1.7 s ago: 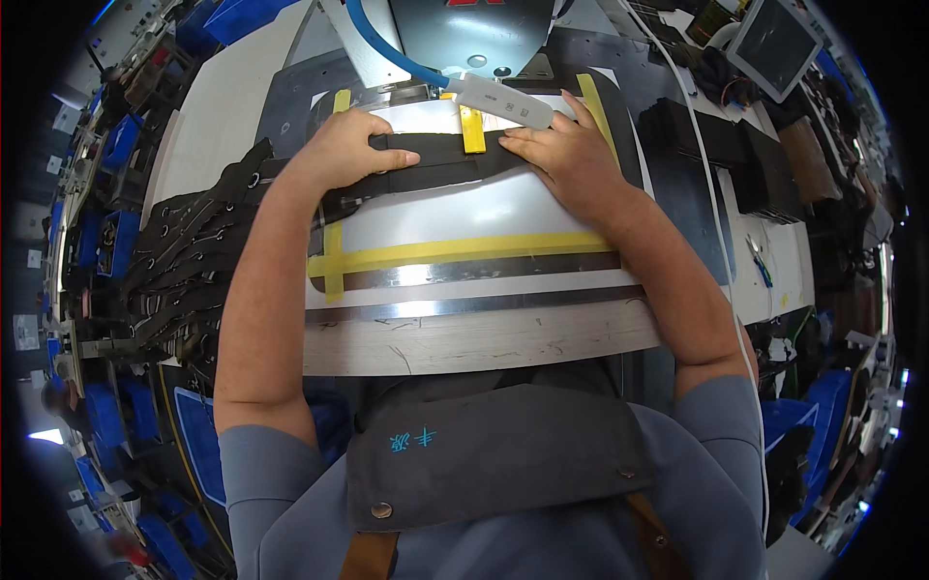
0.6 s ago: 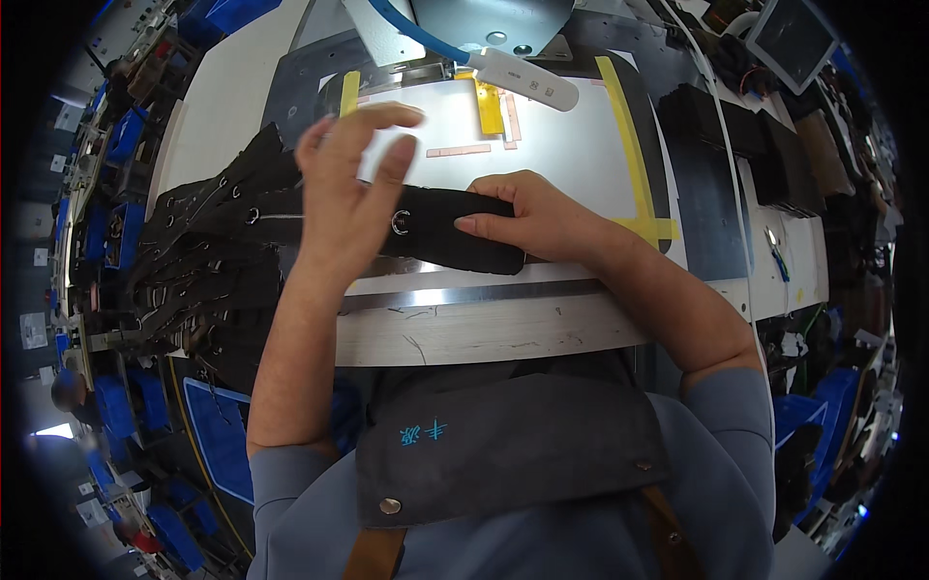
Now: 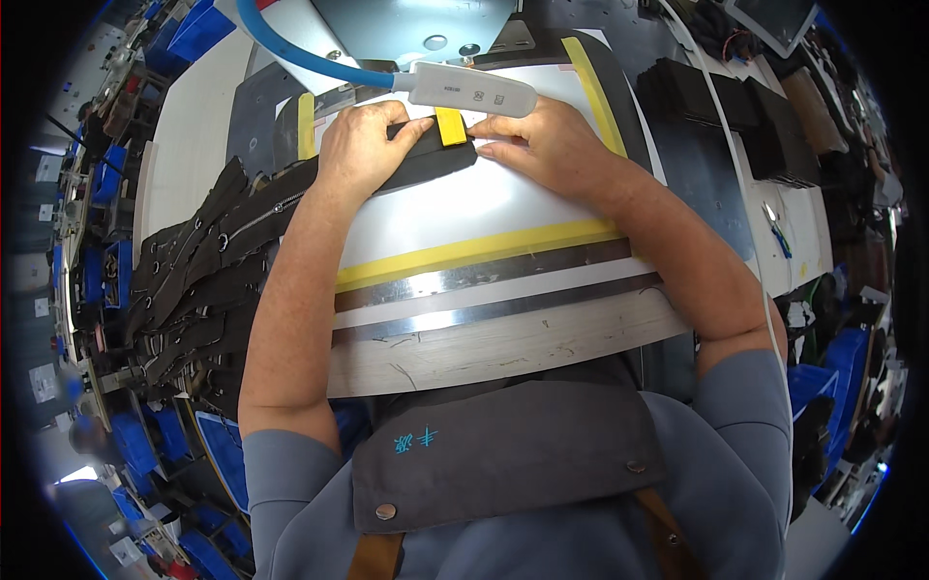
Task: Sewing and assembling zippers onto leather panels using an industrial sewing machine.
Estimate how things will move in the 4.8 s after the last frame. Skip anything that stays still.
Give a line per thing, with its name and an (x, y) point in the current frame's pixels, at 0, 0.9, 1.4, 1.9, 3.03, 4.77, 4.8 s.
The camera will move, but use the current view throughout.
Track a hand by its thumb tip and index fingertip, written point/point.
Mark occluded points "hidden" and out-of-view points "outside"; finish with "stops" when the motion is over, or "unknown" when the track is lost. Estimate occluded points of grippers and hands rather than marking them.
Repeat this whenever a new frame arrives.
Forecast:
dark zipper panel with plaid section and white backing: (298, 188) (290, 159) (292, 166) (298, 164) (298, 163) (306, 165) (306, 164)
left hand: (427, 125)/(404, 129) (420, 113)/(404, 91) (411, 126)/(399, 111) (431, 153)/(428, 124) (420, 140)/(423, 126) (219, 213)/(213, 202) (215, 209)/(211, 203)
right hand: (486, 153)/(484, 136) (475, 137)/(479, 127) (479, 133)/(481, 119) (489, 123)/(483, 112) (491, 132)/(485, 124) stops

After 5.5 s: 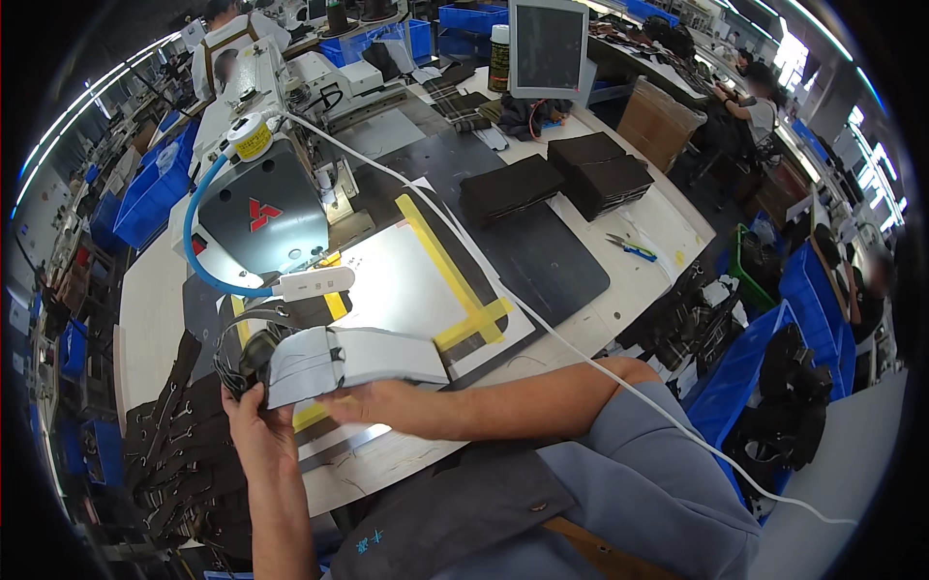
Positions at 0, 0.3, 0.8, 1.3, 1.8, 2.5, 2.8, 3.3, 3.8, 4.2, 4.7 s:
dark zipper panel with plaid section and white backing: (283, 360) (309, 350) (316, 335) (358, 322) (360, 329) (359, 327) (351, 333) (352, 330) stops
left hand: (254, 385)/(242, 366) (301, 402)/(245, 366) (367, 357)/(378, 332) (344, 298)/(334, 304) (336, 268)/(327, 262) (337, 264)/(331, 258) (308, 295)/(310, 294) (329, 313)/(327, 294) (331, 318)/(326, 291) (329, 318)/(326, 289) (332, 319)/(338, 289)
right hand: (327, 414)/(313, 393) (366, 321)/(356, 318) (403, 234)/(396, 208) (377, 296)/(369, 272) (384, 300)/(371, 276) (386, 298)/(371, 278) (379, 306)/(363, 285) (370, 298)/(361, 280) (374, 302)/(356, 288) stops

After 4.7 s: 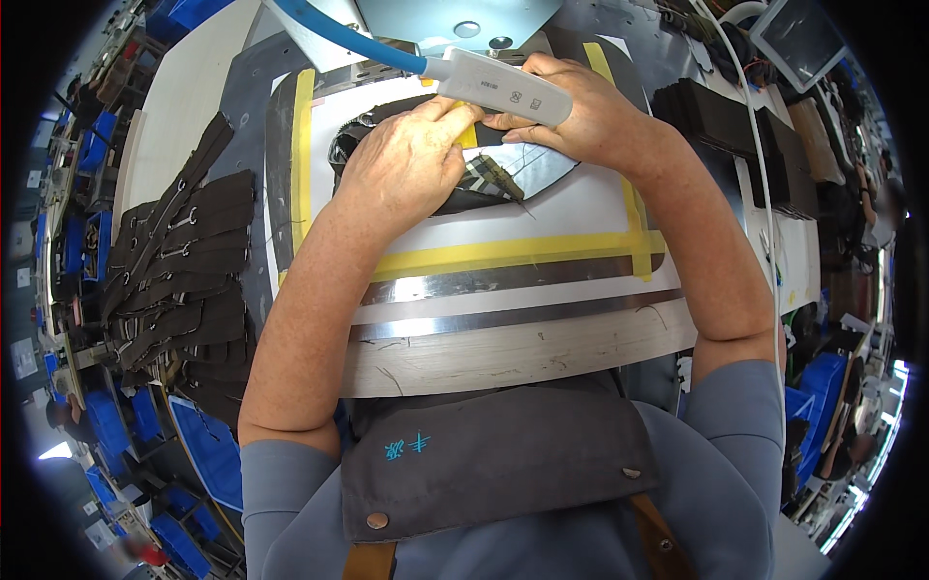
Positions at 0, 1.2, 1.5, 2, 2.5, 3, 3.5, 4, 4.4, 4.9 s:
dark zipper panel with plaid section and white backing: (476, 171) (484, 162) (479, 157) (465, 116) (426, 99) (448, 129) (449, 168) (487, 233) (705, 325) (791, 484)
left hand: (446, 145)/(471, 110) (455, 145)/(471, 110) (450, 136)/(449, 111) (512, 159)/(477, 144) (489, 145)/(487, 157) (489, 189)/(487, 169) (368, 139)/(367, 119) (342, 244)/(379, 186) (529, 330)/(544, 263) (529, 268)/(541, 240)
right hand: (509, 144)/(497, 119) (515, 136)/(505, 115) (513, 133)/(503, 101) (511, 96)/(493, 84) (495, 78)/(490, 70) (508, 105)/(492, 86) (518, 144)/(520, 91) (574, 226)/(559, 141) (768, 352)/(783, 287) (790, 478)/(798, 481)

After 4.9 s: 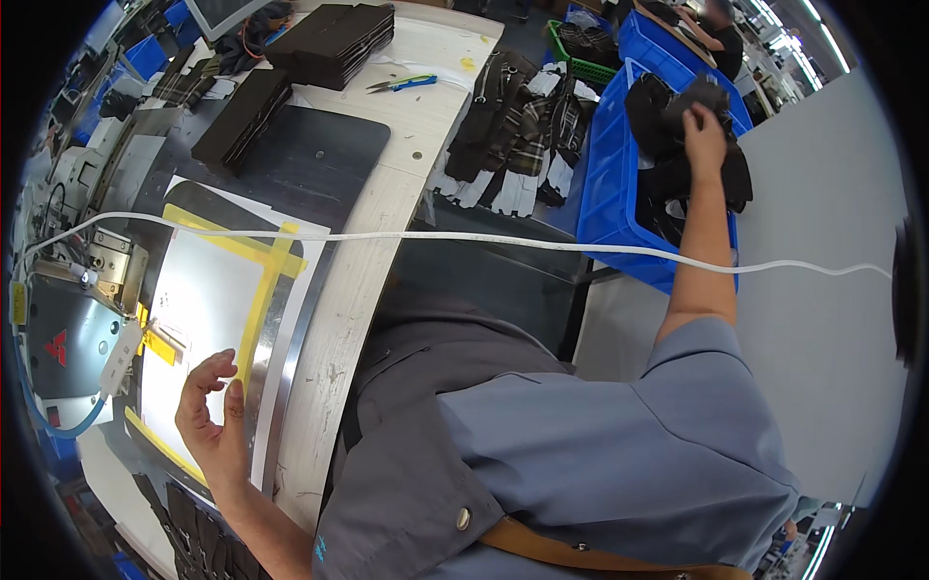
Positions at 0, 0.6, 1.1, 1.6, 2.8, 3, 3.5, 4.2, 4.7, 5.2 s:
dark panel with silver zipper: (184, 553) (184, 553) (190, 553) (172, 542) (177, 480) (174, 481) (165, 471) stops
left hand: (235, 382)/(225, 362) (191, 460)/(182, 452) (170, 514)/(160, 524) (147, 460)/(138, 459) (196, 375)/(189, 385) (187, 372)/(183, 384) (168, 360)/(157, 369) (179, 369)/(162, 369) (178, 373)/(172, 371) (177, 372)/(171, 370)
right hand: (685, 111)/(695, 100) (388, 129)/(378, 116) (247, 368)/(239, 372) (236, 366)/(214, 372) (202, 358)/(206, 337) (199, 354)/(196, 339) (183, 343)/(180, 332) (177, 341)/(174, 331) stops

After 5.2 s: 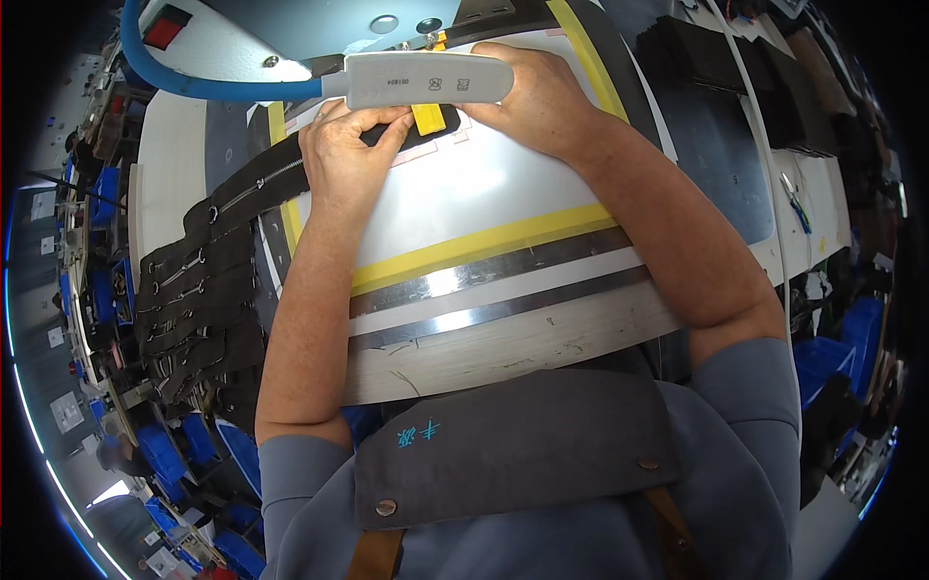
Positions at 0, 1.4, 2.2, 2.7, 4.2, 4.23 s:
left hand: (407, 123)/(402, 114) (404, 120)/(403, 112) (408, 127)/(397, 112) (411, 128)/(397, 112) (403, 122)/(387, 101) (410, 118)/(392, 97)
right hand: (462, 104)/(459, 94) (479, 112)/(466, 99) (479, 115)/(460, 101) (481, 114)/(464, 104) (471, 124)/(471, 116) (472, 125)/(472, 116)

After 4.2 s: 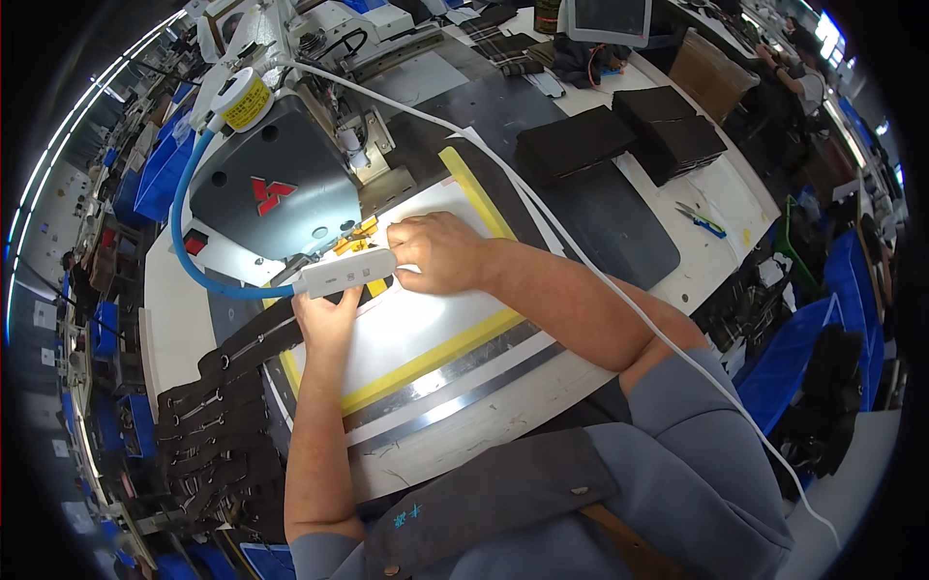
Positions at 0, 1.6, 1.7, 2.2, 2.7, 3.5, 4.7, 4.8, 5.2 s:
black rectangular leather piece: (575, 135) (562, 135) (561, 134) (478, 243) (433, 268) (419, 251) (417, 247) (418, 248) (419, 240)
left hand: (358, 278)/(342, 263) (341, 306)/(336, 297) (343, 308)/(337, 299) (430, 262)/(440, 254) (383, 292)/(369, 272) (393, 299)/(379, 263) (397, 302)/(387, 271) stops
right hand: (402, 274)/(401, 267) (544, 161)/(561, 147) (546, 154)/(563, 147) (475, 289)/(491, 282) (440, 284)/(402, 280) (418, 251)/(404, 252) (411, 248)/(394, 254) (412, 248)/(395, 254) (418, 238)/(399, 247)

